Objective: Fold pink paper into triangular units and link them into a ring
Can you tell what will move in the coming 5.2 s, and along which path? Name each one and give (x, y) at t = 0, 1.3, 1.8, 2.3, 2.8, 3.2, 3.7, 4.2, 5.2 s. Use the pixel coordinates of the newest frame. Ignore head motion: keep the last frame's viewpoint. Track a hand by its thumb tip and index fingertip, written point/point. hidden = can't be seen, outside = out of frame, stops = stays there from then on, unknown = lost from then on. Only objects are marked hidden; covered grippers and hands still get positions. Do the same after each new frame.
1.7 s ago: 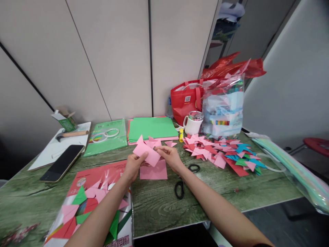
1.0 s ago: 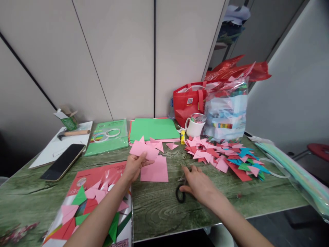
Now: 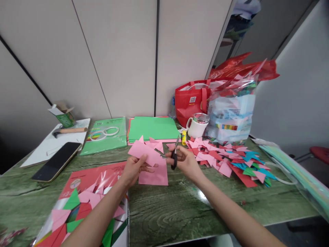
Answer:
folded pink paper: (143, 152) (140, 153) (140, 153) (139, 153) (136, 150) (139, 152) stops
black-handled scissors: (172, 156) (164, 162) (164, 161) (164, 161) (166, 162) (162, 170) stops
left hand: (150, 155)/(153, 160) (151, 157)/(152, 159) (151, 156)/(152, 161) (150, 156)/(151, 162) (146, 153)/(147, 152) (153, 160)/(151, 150) (152, 158)/(150, 150) (153, 159)/(151, 152) (155, 161)/(151, 155)
right hand: (167, 161)/(170, 152) (161, 169)/(161, 157) (162, 169)/(162, 158) (162, 169)/(162, 160) (163, 171)/(158, 164) (167, 172)/(154, 177) (163, 176)/(153, 180) (161, 180)/(153, 178) (161, 180)/(152, 179)

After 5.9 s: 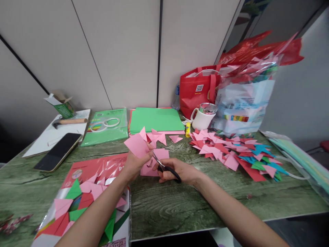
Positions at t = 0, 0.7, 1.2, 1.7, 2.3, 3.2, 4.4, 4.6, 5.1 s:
folded pink paper: (137, 145) (137, 146) (137, 146) (137, 146) (136, 145) (133, 143) (153, 148) stops
black-handled scissors: (163, 167) (163, 167) (163, 168) (163, 168) (162, 169) (162, 168) (177, 149) stops
left hand: (155, 152)/(152, 149) (154, 152)/(151, 150) (155, 152)/(152, 150) (152, 148)/(150, 150) (154, 151)/(150, 147) (148, 145)/(148, 143) (154, 149)/(155, 157) (153, 148)/(150, 158) (150, 147)/(148, 159)
right hand: (162, 177)/(153, 171) (162, 176)/(154, 172) (162, 178)/(154, 172) (161, 179)/(154, 173) (161, 180)/(154, 174) (161, 181)/(155, 174) (167, 153)/(169, 148) (167, 153)/(168, 147) (165, 156)/(167, 149)

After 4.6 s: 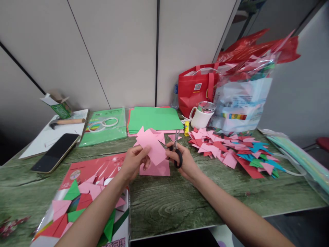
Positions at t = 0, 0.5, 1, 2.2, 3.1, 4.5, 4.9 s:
folded pink paper: (152, 148) (152, 148) (144, 143) (145, 142) (145, 142) (147, 145) (147, 147)
black-handled scissors: (175, 148) (173, 149) (165, 161) (166, 161) (166, 162) (168, 163) (168, 165)
left hand: (152, 147)/(148, 157) (149, 147)/(146, 158) (144, 143)/(145, 149) (153, 149)/(151, 150) stops
right hand: (166, 152)/(167, 146) (163, 155)/(166, 148) (157, 172)/(157, 157) (158, 169)/(155, 161) (157, 169)/(158, 166) (156, 168)/(159, 166) (156, 168)/(159, 168)

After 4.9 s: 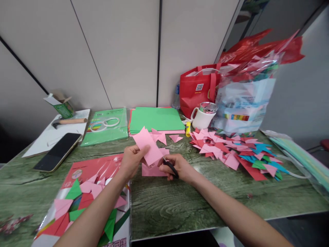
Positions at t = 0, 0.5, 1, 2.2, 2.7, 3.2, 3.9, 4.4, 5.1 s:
folded pink paper: (148, 147) (151, 150) (151, 150) (154, 153) (155, 153) (152, 149) (149, 146) (153, 140) (148, 147)
black-handled scissors: (169, 165) (170, 166) (169, 166) (168, 159) (171, 163) (179, 151) (185, 151) (190, 152) (190, 152)
left hand: (152, 148)/(151, 152) (154, 150)/(153, 156) (155, 150)/(154, 155) (157, 153)/(158, 158) (158, 154)/(158, 157) (155, 149)/(155, 154) (152, 149)/(150, 152) (147, 146)/(147, 144) (153, 149)/(145, 135)
right hand: (158, 169)/(160, 168) (158, 171)/(160, 167) (158, 171)/(160, 167) (159, 175)/(160, 166) (160, 178)/(162, 166) (169, 157)/(173, 148) (164, 151)/(165, 151) (162, 146)/(164, 139) (149, 163)/(148, 153)

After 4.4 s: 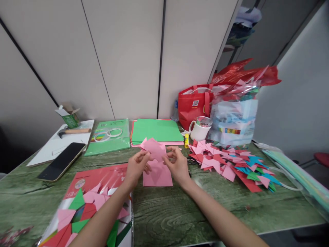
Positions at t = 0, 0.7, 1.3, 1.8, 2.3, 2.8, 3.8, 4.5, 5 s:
folded pink paper: (155, 150) (151, 157) (153, 156) (158, 158) (154, 160) (158, 157) (159, 159) (160, 164) (160, 165)
left hand: (150, 156)/(150, 154) (156, 159)/(148, 146) (158, 159)/(156, 148) (156, 161)/(156, 149) (152, 158)/(151, 153) (152, 156)/(158, 155) (156, 162)/(150, 145) (156, 162)/(156, 155) (158, 163)/(157, 157)
right hand: (164, 156)/(166, 150) (152, 173)/(151, 163) (157, 167)/(157, 156) (167, 159)/(165, 155) (165, 165)/(156, 159) (162, 161)/(162, 164) (163, 162)/(166, 149) (163, 162)/(163, 158) (163, 162)/(163, 159)

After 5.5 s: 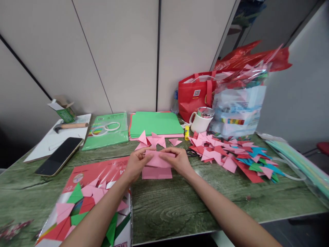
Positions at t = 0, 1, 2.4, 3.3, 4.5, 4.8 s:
left hand: (155, 155)/(155, 148) (154, 154)/(156, 149) (162, 160)/(160, 162) (155, 154)/(155, 156) (155, 157)/(158, 152) (156, 157)/(158, 151)
right hand: (161, 155)/(160, 153) (161, 155)/(160, 154) (163, 151)/(163, 154) (163, 151)/(164, 154) (159, 162)/(162, 145) (158, 160)/(160, 152)

